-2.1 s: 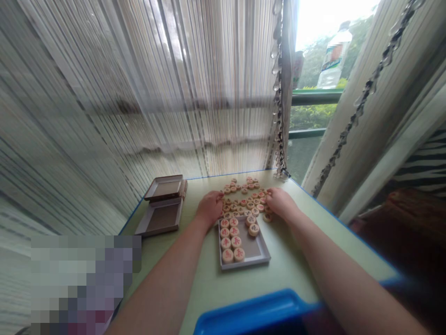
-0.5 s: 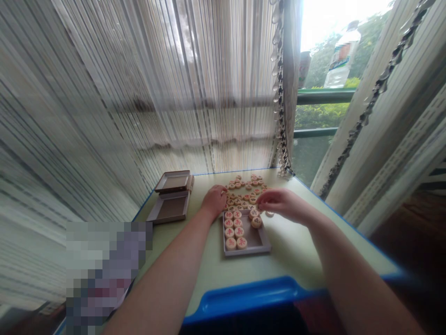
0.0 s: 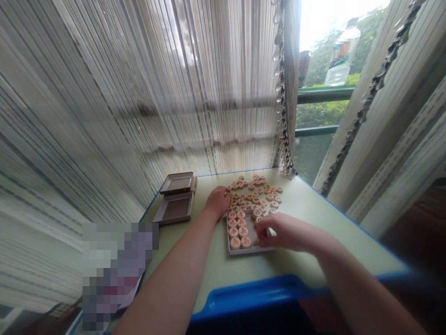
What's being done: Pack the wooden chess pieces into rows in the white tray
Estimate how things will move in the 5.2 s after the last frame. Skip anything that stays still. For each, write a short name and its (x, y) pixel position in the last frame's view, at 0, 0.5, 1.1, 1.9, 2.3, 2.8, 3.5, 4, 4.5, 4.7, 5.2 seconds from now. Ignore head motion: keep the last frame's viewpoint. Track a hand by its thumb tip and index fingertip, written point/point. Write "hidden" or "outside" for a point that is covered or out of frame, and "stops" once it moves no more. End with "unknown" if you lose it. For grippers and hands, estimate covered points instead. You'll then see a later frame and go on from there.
round wooden chess piece with dark character: (263, 235) (266, 240) (262, 233) (265, 231) (262, 228) (260, 226) (261, 227) (261, 227) hidden hidden hidden
left hand: (228, 193)/(231, 193) (229, 185)/(232, 187) (219, 205)/(220, 203) (221, 207)/(222, 210) (222, 205)/(222, 211) (219, 201)/(222, 211) stops
right hand: (264, 242)/(262, 243) (267, 236)/(262, 240) (266, 237)/(263, 241) (268, 234)/(265, 238) (270, 231)/(263, 231) (262, 224)/(259, 223) (260, 225)/(260, 224) (261, 220)/(258, 218) (256, 234)/(252, 230) stops

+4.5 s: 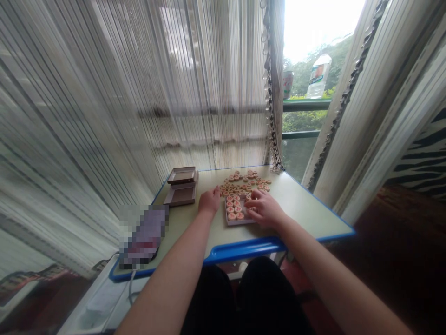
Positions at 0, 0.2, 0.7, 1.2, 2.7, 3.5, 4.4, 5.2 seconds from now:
left hand: (218, 186)/(220, 197) (219, 187)/(220, 197) (219, 186)/(221, 197) (220, 186)/(221, 197) (231, 169)/(231, 170) (245, 186)/(248, 184) (243, 181)/(245, 181) (227, 174)/(232, 176)
right hand: (247, 209)/(244, 208) (243, 212)/(246, 211) (245, 211)/(246, 209) (253, 212)/(250, 213) (251, 184)/(249, 184) (251, 183)/(249, 182) (250, 187)/(252, 188) (265, 186)/(266, 189)

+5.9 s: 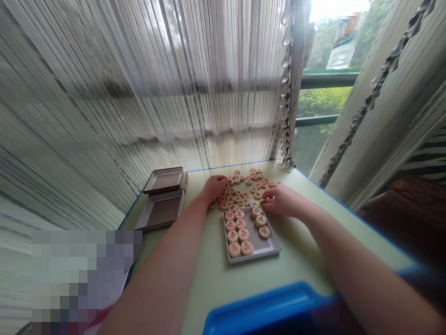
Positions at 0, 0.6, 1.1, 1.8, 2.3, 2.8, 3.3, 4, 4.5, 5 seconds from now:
round wooden chess piece with dark character: (265, 202) (265, 206) (268, 205) (263, 230) stops
left hand: (229, 180)/(231, 183) (228, 178)/(229, 181) (230, 178)/(231, 179) (226, 177)/(227, 180) (217, 165)/(221, 170) (205, 195)/(211, 199) (210, 197)/(214, 203) (213, 197)/(216, 203) (212, 195)/(216, 201) (214, 197)/(217, 205)
right hand: (263, 204)/(262, 203) (267, 209)/(260, 210) (270, 209)/(262, 207) (266, 232)/(265, 230) (265, 233)/(269, 231) (265, 234)/(266, 228) (266, 235)/(267, 227) (290, 214)/(283, 207) (285, 214)/(284, 212) (282, 214)/(278, 211)

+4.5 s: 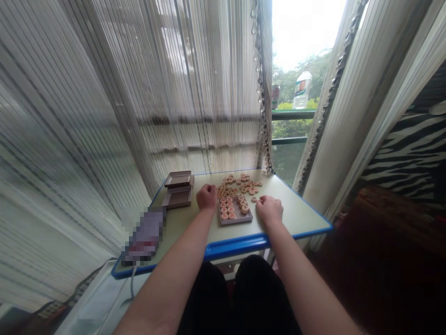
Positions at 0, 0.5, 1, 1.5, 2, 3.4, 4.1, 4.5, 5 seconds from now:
round wooden chess piece with dark character: hidden hidden hidden hidden hidden hidden (229, 176) (229, 176) (225, 168)
left hand: (211, 184)/(214, 189) (213, 186)/(215, 193) (220, 174)/(217, 184) (218, 183)/(219, 187) (218, 187)/(221, 187) (221, 186)/(220, 187) (222, 185)/(221, 186) (219, 182)/(219, 185) (217, 182)/(218, 184)
right hand: (259, 199)/(260, 199) (257, 199)/(255, 198) (245, 185)/(241, 185) (231, 189)/(229, 190) (234, 186)/(231, 187) (243, 183)/(239, 184) (228, 175)/(227, 176) (228, 176)/(227, 174) (225, 168)/(224, 167)

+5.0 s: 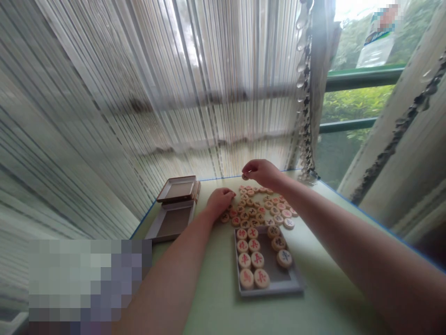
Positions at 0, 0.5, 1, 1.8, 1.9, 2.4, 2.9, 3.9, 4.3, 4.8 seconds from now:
round wooden chess piece with dark character: (245, 176) (302, 223) (302, 247) (301, 249) (299, 249) (288, 275) (284, 279) (281, 277) (282, 276) (287, 283)
right hand: (245, 176)/(243, 174) (298, 224)/(296, 220) (305, 246)/(293, 232) (309, 256)/(294, 242) (306, 254)/(296, 243) (284, 279)/(285, 269) (285, 290)/(281, 274) (301, 316)/(281, 297) (299, 312)/(282, 297) (297, 310)/(280, 297)

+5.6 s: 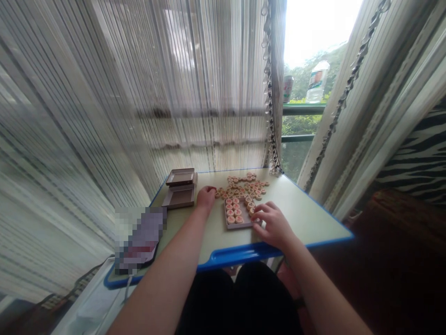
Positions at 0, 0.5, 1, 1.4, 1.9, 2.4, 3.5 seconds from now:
left hand: (214, 191)/(217, 190) (215, 192)/(217, 190) (215, 187)/(217, 188) (230, 175)/(232, 174) (237, 186)/(236, 185) (241, 180)/(240, 178) (244, 182)/(245, 182)
right hand: (256, 224)/(252, 224) (257, 223)/(252, 221) (258, 188)/(253, 184) (251, 184)/(248, 184) (254, 182)/(252, 181) (250, 182)/(247, 180) (246, 185)/(245, 181)

